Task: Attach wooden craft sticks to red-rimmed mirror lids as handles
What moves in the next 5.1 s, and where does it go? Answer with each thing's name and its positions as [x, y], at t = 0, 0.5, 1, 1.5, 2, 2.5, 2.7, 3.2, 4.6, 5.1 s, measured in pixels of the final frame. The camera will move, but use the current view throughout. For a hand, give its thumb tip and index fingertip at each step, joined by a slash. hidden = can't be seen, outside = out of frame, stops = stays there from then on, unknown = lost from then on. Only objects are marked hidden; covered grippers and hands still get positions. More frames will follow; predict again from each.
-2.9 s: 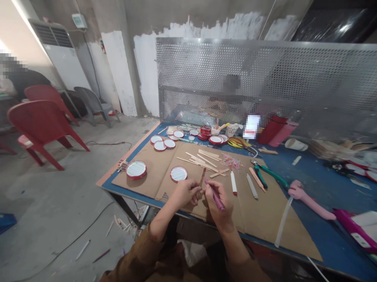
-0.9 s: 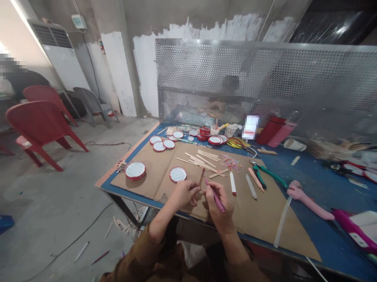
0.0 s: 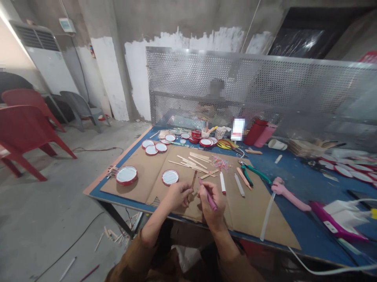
pink marker: [210, 198] [210, 212] [253, 216] [261, 210] [258, 198] [220, 190] [209, 189] [206, 189] stops
right hand: [213, 187]/[211, 185] [209, 205]/[205, 204] [258, 213]/[245, 206] [283, 215]/[265, 212] [274, 200]/[258, 194] [223, 187]/[219, 177] [214, 185]/[210, 178] [212, 183]/[208, 180] stops

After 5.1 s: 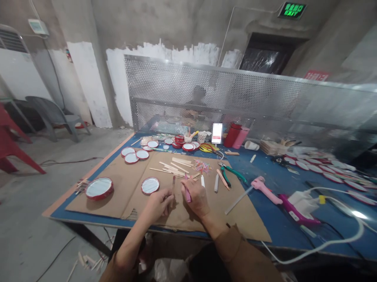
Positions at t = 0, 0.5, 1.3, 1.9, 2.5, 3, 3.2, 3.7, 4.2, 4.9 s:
pink marker: [187, 193] [187, 192] [189, 190] [196, 188] [207, 192] stops
right hand: [194, 186]/[190, 184] [194, 185]/[190, 184] [196, 183]/[192, 185] [201, 185]/[201, 181] [211, 185]/[211, 187] [211, 186]/[211, 187] [211, 186]/[211, 188] [211, 186]/[211, 188] [215, 186]/[211, 189] [215, 186]/[211, 189]

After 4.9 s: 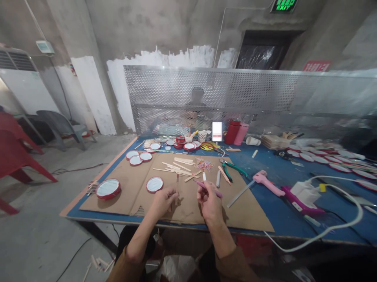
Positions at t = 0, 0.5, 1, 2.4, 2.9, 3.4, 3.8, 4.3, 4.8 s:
pink marker: [210, 189] [210, 189] [210, 190] hidden [209, 188] [209, 190] [235, 179] [227, 183] [208, 194]

